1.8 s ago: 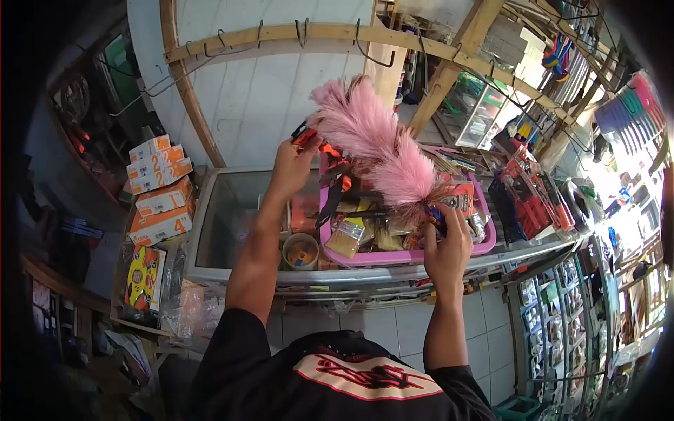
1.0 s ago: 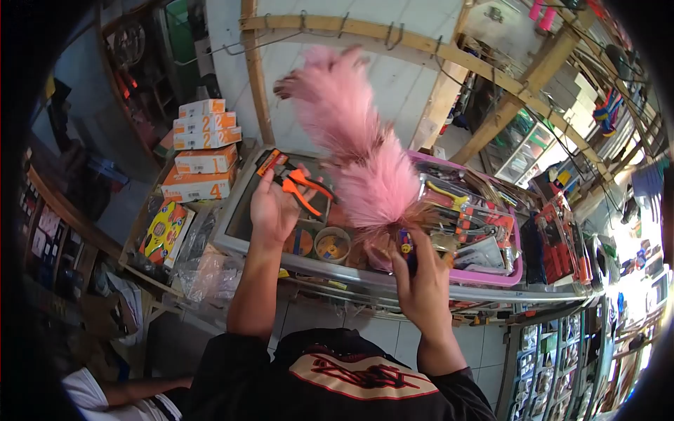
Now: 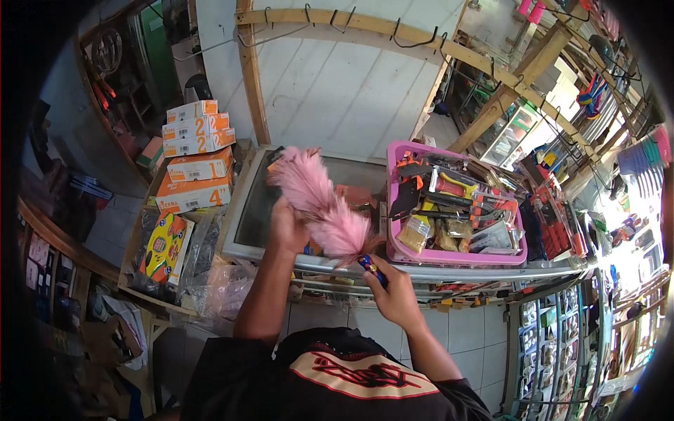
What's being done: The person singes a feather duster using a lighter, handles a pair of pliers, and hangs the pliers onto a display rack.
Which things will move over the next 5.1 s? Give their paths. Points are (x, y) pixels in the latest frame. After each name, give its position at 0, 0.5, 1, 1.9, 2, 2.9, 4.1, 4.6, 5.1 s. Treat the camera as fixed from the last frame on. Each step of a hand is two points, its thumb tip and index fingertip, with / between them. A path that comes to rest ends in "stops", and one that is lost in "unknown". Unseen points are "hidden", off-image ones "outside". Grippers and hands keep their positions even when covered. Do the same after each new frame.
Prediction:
pink feather duster: (326, 210) (319, 199) (274, 225) (249, 235) (265, 209) (261, 210) (254, 183) (256, 190) (252, 213)
orange-handled cutting pliers on card: (278, 158) (290, 203) (241, 171) (236, 205) (235, 218) (235, 218) (237, 223) (245, 224) (236, 178)
left hand: (292, 185)/(313, 178) (261, 185)/(297, 180) (221, 197)/(253, 180) (205, 211)/(245, 192) (204, 216)/(236, 199) (212, 205)/(239, 190) (224, 208)/(243, 204) (227, 201)/(251, 202) (225, 193)/(253, 183)
right hand: (364, 275)/(369, 257) (349, 265)/(353, 248) (318, 279)/(320, 262) (304, 276)/(302, 257) (306, 267)/(307, 248) (302, 273)/(304, 255) (292, 236)/(295, 220) (296, 247)/(298, 228) (300, 261)/(299, 243)

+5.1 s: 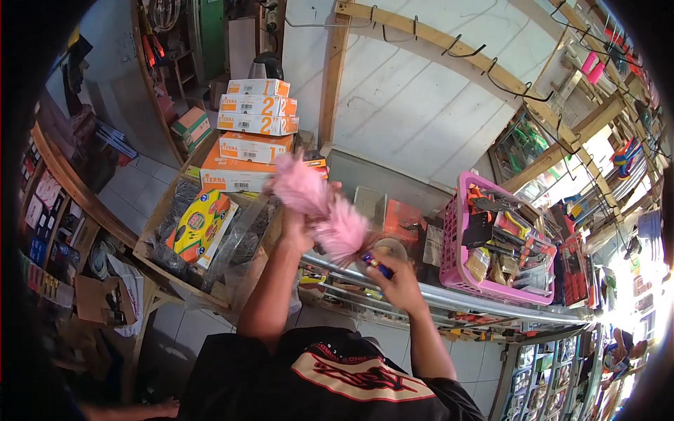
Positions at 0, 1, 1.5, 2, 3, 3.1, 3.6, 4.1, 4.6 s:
pink feather duster: (324, 213) (322, 198) (330, 190) (332, 184) (374, 183) (375, 178) (284, 235) (275, 221) (279, 223)
orange-handled cutting pliers on card: (318, 172) (292, 183) (304, 208) (312, 218) (324, 236) (322, 228) (274, 200) (269, 188) (275, 186)
left hand: (303, 184)/(333, 181) (286, 182)/(310, 173) (285, 188)/(309, 180) (290, 198)/(322, 194) (296, 225)/(323, 216) (290, 218)/(319, 209) (261, 210)/(281, 202) (254, 200)/(281, 183) (264, 199)/(294, 182)
right hand: (368, 272)/(369, 254) (353, 263)/(358, 245) (357, 258)/(360, 241) (372, 244)/(373, 231) (404, 253)/(399, 244) (406, 250)/(400, 241) (358, 262)/(353, 250) (343, 254)/(341, 241) (348, 254)/(344, 242)

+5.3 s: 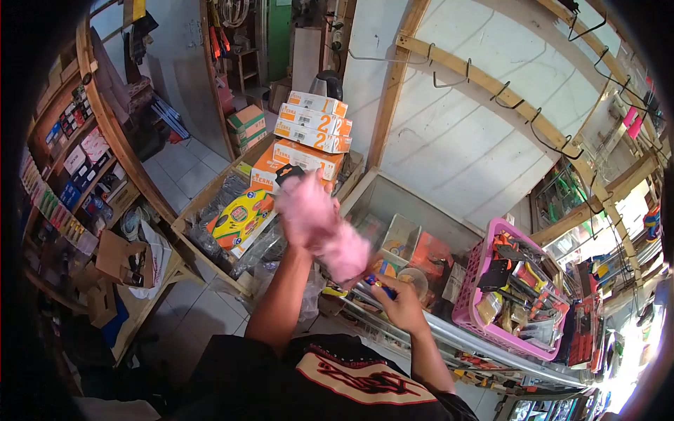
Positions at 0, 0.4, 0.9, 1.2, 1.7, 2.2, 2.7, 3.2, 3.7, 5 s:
pink feather duster: (329, 232) (353, 222) (348, 222) (332, 239) (365, 217) (351, 244) (363, 233) (380, 215) (371, 229) (425, 218)
orange-handled cutting pliers on card: (290, 177) (310, 196) (306, 193) (302, 191) (332, 226) (339, 201) (363, 224) (362, 242) (367, 263) (357, 245)
left hand: (283, 190)/(307, 173) (296, 188)/(324, 179) (294, 192)/(321, 177) (292, 195)/(314, 179) (306, 199)/(335, 196) (318, 193)/(337, 187) (329, 200)/(348, 195) (360, 206)/(380, 205) (365, 208)/(386, 211) (348, 217)/(361, 216)
right hand: (374, 288)/(374, 275) (382, 287)/(384, 277) (380, 284)/(383, 273) (378, 290)/(380, 278) (392, 283)/(392, 273) (402, 293)/(405, 280) (397, 283)/(400, 271) (404, 274)/(408, 265) (410, 282)/(411, 272) (420, 270)/(430, 255)

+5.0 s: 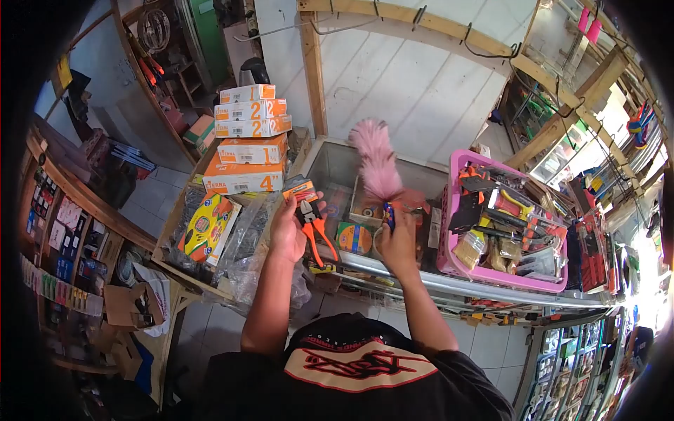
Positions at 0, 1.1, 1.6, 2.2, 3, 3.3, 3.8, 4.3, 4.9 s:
pink feather duster: (379, 171) hidden (362, 175) stops
orange-handled cutting pliers on card: (310, 219) (407, 130) outside hidden outside outside outside outside outside
left hand: (291, 194)/(306, 189) (368, 62)/(407, 67) unknown
right hand: (386, 226)/(393, 208) (431, 219)/(457, 106) unknown

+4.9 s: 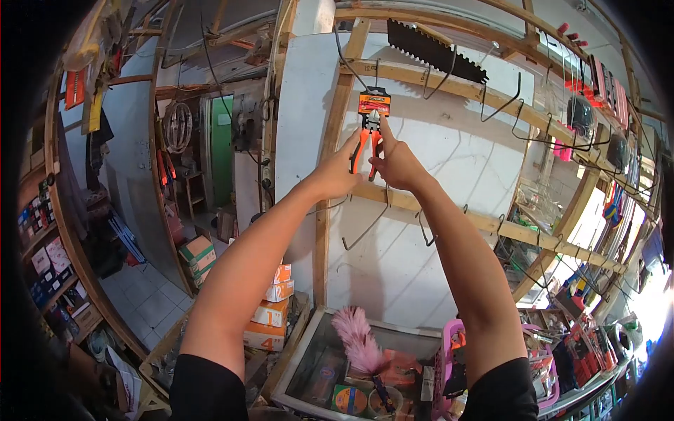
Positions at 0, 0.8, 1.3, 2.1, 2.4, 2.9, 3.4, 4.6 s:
pink feather duster: (360, 345) (360, 345) (360, 345) (360, 345) (360, 345) (360, 345) (360, 345) (312, 365)
orange-handled cutting pliers on card: (372, 128) (363, 157) stops
orange-handled combination pliers on card: (462, 344) (462, 344) (462, 344) (456, 351) (458, 348) (438, 343) (363, 370) (288, 364)
left hand: (365, 179)/(356, 129) (351, 220)/(364, 185) (456, 380)/(463, 371) (468, 362)/(469, 349) (471, 359)/(473, 346) (454, 355)/(452, 348) (347, 368)/(378, 361) (275, 359)/(294, 359)
right hand: (374, 161)/(385, 117) (400, 204)/(392, 158) (492, 353)/(487, 330) (482, 357)/(479, 349) (487, 351)/(481, 345) (462, 364)/(463, 346) (376, 396)/(386, 378) (358, 409)/(353, 399)

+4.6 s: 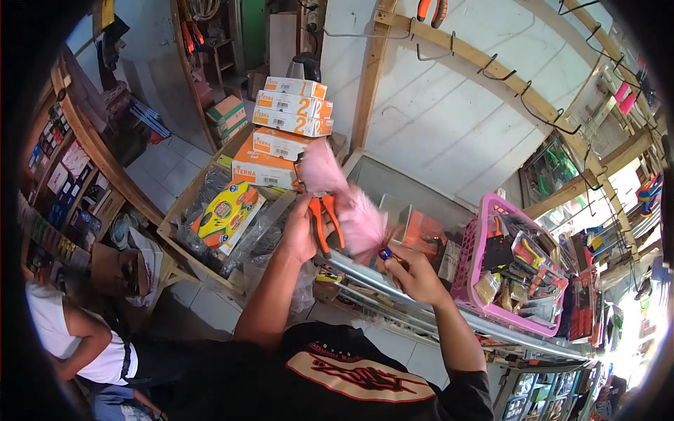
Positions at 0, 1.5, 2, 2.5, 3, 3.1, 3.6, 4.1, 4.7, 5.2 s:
pink feather duster: (345, 205) (323, 192) (318, 200) (323, 198) (317, 200) (341, 188) (328, 196) (336, 200) (365, 225) (375, 237)
orange-handled combination pliers on card: (319, 202) (318, 211) (318, 163) (317, 204) (312, 203) (311, 188) (292, 178) (288, 154) (363, 188) (375, 198)
left hand: (308, 191)/(329, 193) (289, 172)/(326, 173) (287, 175)/(328, 169) (286, 172)/(324, 170) (281, 183)/(319, 172) (282, 169)/(313, 172) (269, 168)/(300, 163) (279, 162)/(307, 152) (344, 180)/(378, 185) (363, 192)/(393, 190)
right hand: (389, 262)/(385, 249) (362, 243)/(365, 239) (358, 246)/(361, 247) (359, 243)/(359, 243) (356, 247)/(358, 243) (357, 249)/(361, 240) (351, 259)/(355, 248) (372, 262)/(373, 249) (410, 279)/(411, 267) (419, 299)/(419, 288)

